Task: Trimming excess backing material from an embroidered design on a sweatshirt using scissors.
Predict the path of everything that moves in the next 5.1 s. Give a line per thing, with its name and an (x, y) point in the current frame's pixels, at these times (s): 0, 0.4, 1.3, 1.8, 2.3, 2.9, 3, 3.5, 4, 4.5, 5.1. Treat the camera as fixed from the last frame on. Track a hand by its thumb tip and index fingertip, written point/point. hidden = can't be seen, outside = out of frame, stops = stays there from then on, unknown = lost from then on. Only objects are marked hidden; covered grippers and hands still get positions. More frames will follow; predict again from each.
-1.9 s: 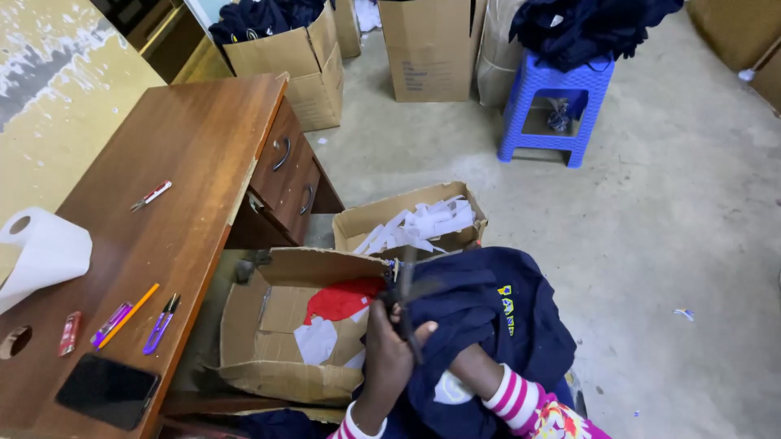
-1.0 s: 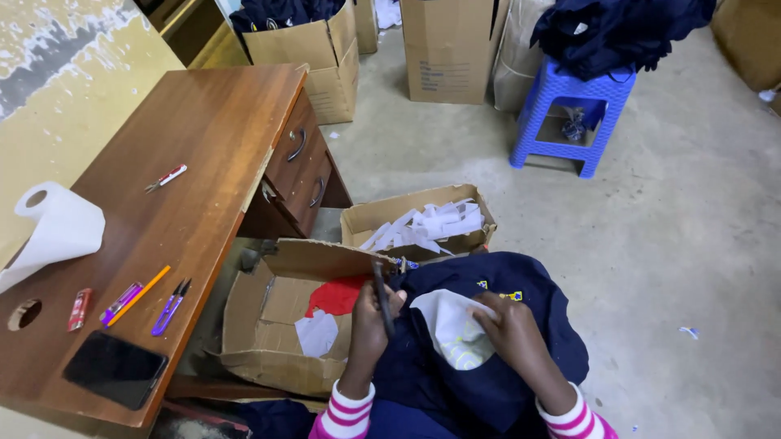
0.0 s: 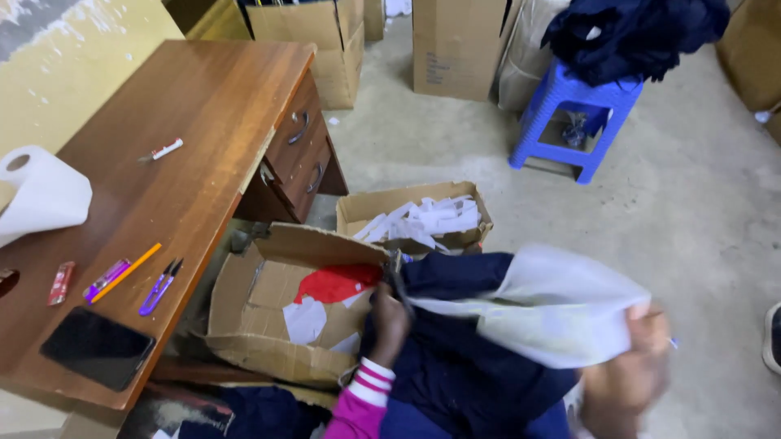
large black-handled scissors: (397, 283) (389, 272) (397, 287) (447, 301) (398, 282) (416, 277) (415, 273) (417, 275) (322, 269) (472, 293) (504, 319)
navy embroidered sweatshirt: (470, 335) (477, 333) (471, 332) (473, 334) (481, 325) (477, 339) (475, 338) (480, 337) (458, 321) (474, 338) (466, 336)
white embroidery backing sheet: (555, 307) (513, 308) (519, 281) (487, 279) (465, 336) (466, 333) (466, 335) (468, 331) (493, 335) (455, 323) (477, 326)
left hand: (396, 292)/(393, 288) (411, 310)/(408, 298) (421, 289)/(411, 286) (479, 330)/(469, 322) (434, 311)/(425, 314) (427, 306)/(418, 299) (426, 305)/(414, 297) (420, 287)/(414, 288) (315, 289)/(318, 277) (458, 310)/(451, 303) (492, 341)/(479, 328)
right hand: (621, 308)/(620, 314) (584, 311)/(602, 304) (485, 282)/(502, 238) (515, 315)/(520, 294) (476, 295)/(473, 290) (514, 328)/(518, 339) (508, 322)/(508, 325) (494, 326)/(513, 336) (546, 331)/(551, 342) (484, 333)/(483, 337) (504, 362)/(506, 375)

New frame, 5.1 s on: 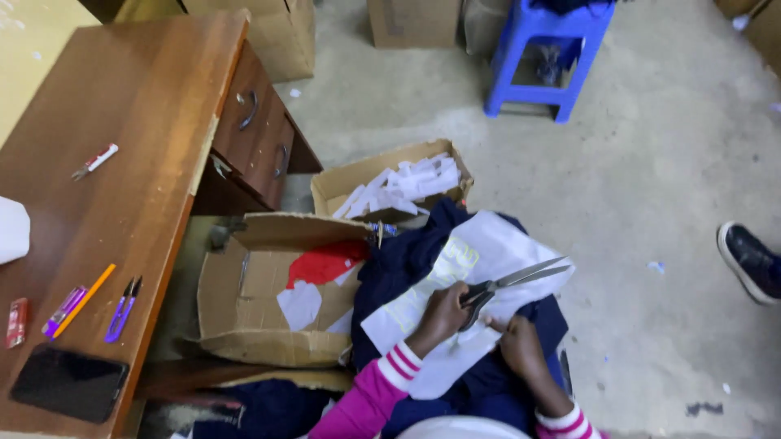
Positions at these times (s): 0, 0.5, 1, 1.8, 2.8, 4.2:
large black-handled scissors: (491, 289) (498, 294) (460, 265) (377, 185) (345, 293) (408, 296)
navy embroidered sweatshirt: (454, 311) (452, 300) (443, 320) (461, 261) (449, 295) (453, 315)
white embroidery backing sheet: (464, 299) (471, 306) (451, 296) (455, 276) (448, 282) (489, 269)
long white backing strip: hidden hidden (539, 314) (407, 203) hidden hidden
left hand: (481, 313)/(466, 302) (475, 308)/(471, 300) (476, 296)/(461, 287) (396, 193)/(393, 193) (365, 312)/(360, 312) (432, 341)/(421, 337)
right hand: (495, 331)/(498, 345) (514, 321)/(519, 340) (531, 322)/(527, 316) (473, 235)/(467, 246) (468, 278)/(464, 282) (463, 288)/(458, 314)

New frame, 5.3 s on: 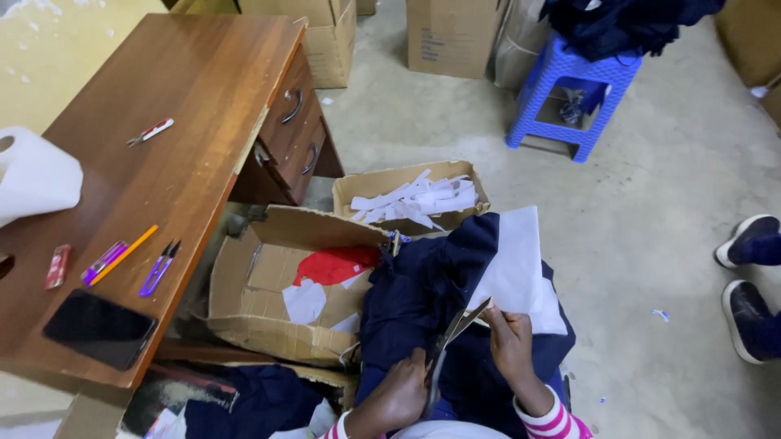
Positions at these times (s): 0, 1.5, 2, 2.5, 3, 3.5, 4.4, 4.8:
large black-handled scissors: (444, 341) (448, 330) (440, 327) (422, 318) (390, 248) (418, 243) (423, 256) (456, 290)
navy embroidered sweatshirt: (458, 317) (457, 315) (461, 314) (460, 315) (472, 318) (481, 318) (470, 325) (476, 318)
white embroidery backing sheet: (519, 278) (502, 305) (500, 300) (487, 299) (466, 287) (472, 285) (504, 325) (540, 297)
white backing offcuts: hidden hidden hidden (446, 320) (455, 315) (450, 392) (586, 411) hidden
left hand: (430, 390)/(426, 375) (440, 372)/(432, 363) (437, 376)/(430, 364) (430, 363)/(433, 351) (395, 269)/(375, 256) (419, 273)/(405, 265) (443, 276)/(430, 269) (481, 337)/(477, 319)
right hand: (489, 301)/(475, 321) (465, 339)/(460, 347) (450, 342)/(449, 325) (437, 349)/(433, 339) (456, 346)/(446, 336) (454, 377)/(458, 385) (542, 361)/(581, 361) (606, 270)/(618, 266)

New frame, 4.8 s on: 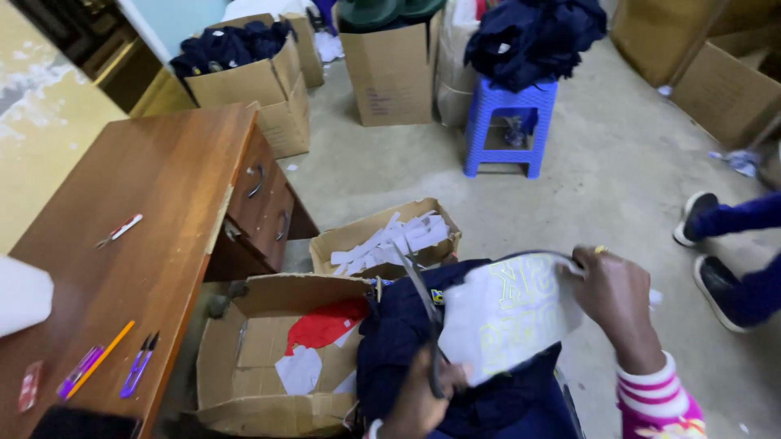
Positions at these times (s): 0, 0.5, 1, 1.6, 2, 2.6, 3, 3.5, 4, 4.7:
large black-handled scissors: (433, 324) (381, 360) (417, 354) (451, 398) (452, 400) (459, 395) (461, 384) (457, 377) (447, 366) (397, 308)
white embroidery backing sheet: (510, 315) (446, 325) (455, 311) (496, 306) (504, 307) (506, 314) (498, 318) (500, 320) (491, 317) (456, 297)
white backing offcuts: hidden hidden hidden hidden hidden hidden hidden hidden (484, 367) (461, 350)
left hand: (465, 365)/(458, 348) (424, 379)/(404, 349) (446, 375)/(430, 364) outside/(452, 432) outside outside/(442, 431) (452, 438)/(442, 427) (455, 430)/(443, 422) (464, 424)/(461, 415) (414, 333)/(398, 335)
right hand: (562, 277)/(571, 271) (485, 304)/(494, 315) (449, 385)/(455, 379) (510, 341)/(499, 328) (500, 333)/(489, 330) (500, 345)/(492, 332) (490, 374)/(486, 351) (474, 383)/(478, 360) (466, 396)/(466, 378) (458, 382)/(455, 384)

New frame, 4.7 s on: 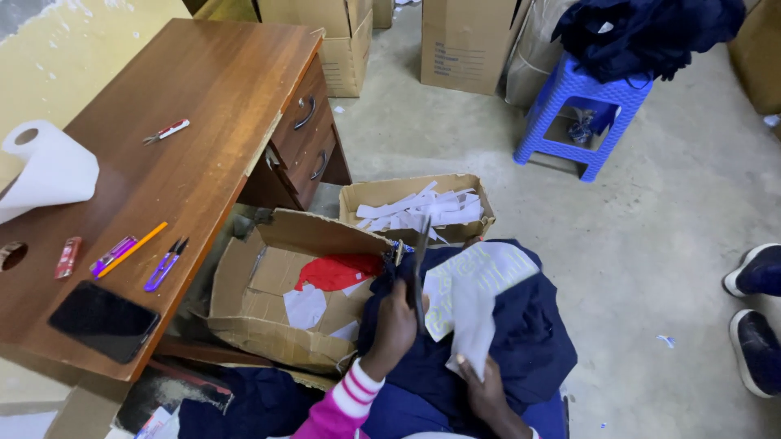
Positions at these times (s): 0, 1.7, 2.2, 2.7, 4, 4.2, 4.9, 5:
large black-handled scissors: (419, 273) (439, 272) hidden hidden (437, 298) (452, 293) (522, 329) (503, 317)
navy embroidered sweatshirt: (476, 327) (458, 341) (458, 341) (458, 341) (478, 339) (484, 341) (468, 325) (466, 323)
white backing offcuts: (471, 329) (484, 235) (466, 197) (456, 189) hidden hidden hidden hidden
left hand: (430, 301)/(413, 299) (452, 308)/(455, 306) unknown
right hand: (459, 359)/(455, 360) (498, 223)/(497, 221) (457, 187)/(458, 200) (477, 187)/(474, 187) (524, 343)/(518, 338) (550, 332)/(574, 335) (476, 291)/(488, 262) (472, 297)/(485, 272)

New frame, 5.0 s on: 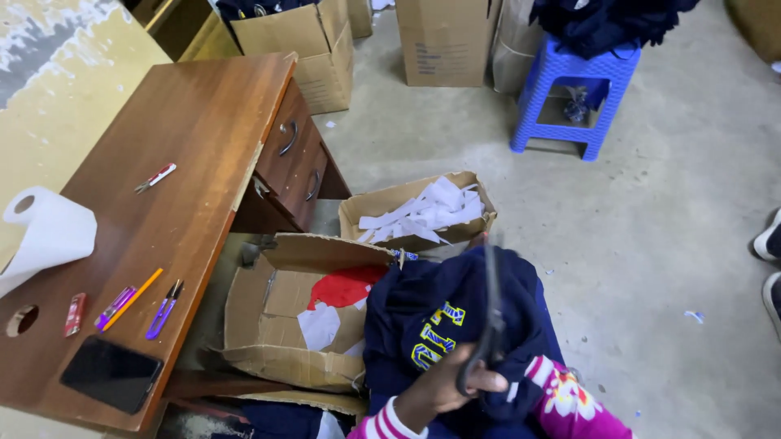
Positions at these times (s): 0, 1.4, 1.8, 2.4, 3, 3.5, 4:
large black-handled scissors: (493, 322) (470, 344) (471, 318) (467, 322) (380, 295) (431, 327) (386, 285)
navy embroidered sweatshirt: (458, 332) (460, 332) (465, 337) (452, 339) (474, 336) (469, 343) (477, 344)
white embroidery backing sheet: hidden (572, 311) (532, 294) (540, 271) (491, 326) (501, 326) (457, 349)
left hand: (503, 383)/(481, 366) (450, 362)/(448, 350) (467, 349)/(461, 337) (461, 352)/(454, 344) (407, 321)/(409, 314) (462, 373)/(463, 363) (408, 300)/(402, 299)
right hand: (462, 304)/(472, 277) (640, 266)/(618, 261) (571, 289)/(598, 272) (497, 323)/(490, 319) (540, 377)/(523, 375) (548, 355)/(548, 361) (487, 406)/(493, 408)

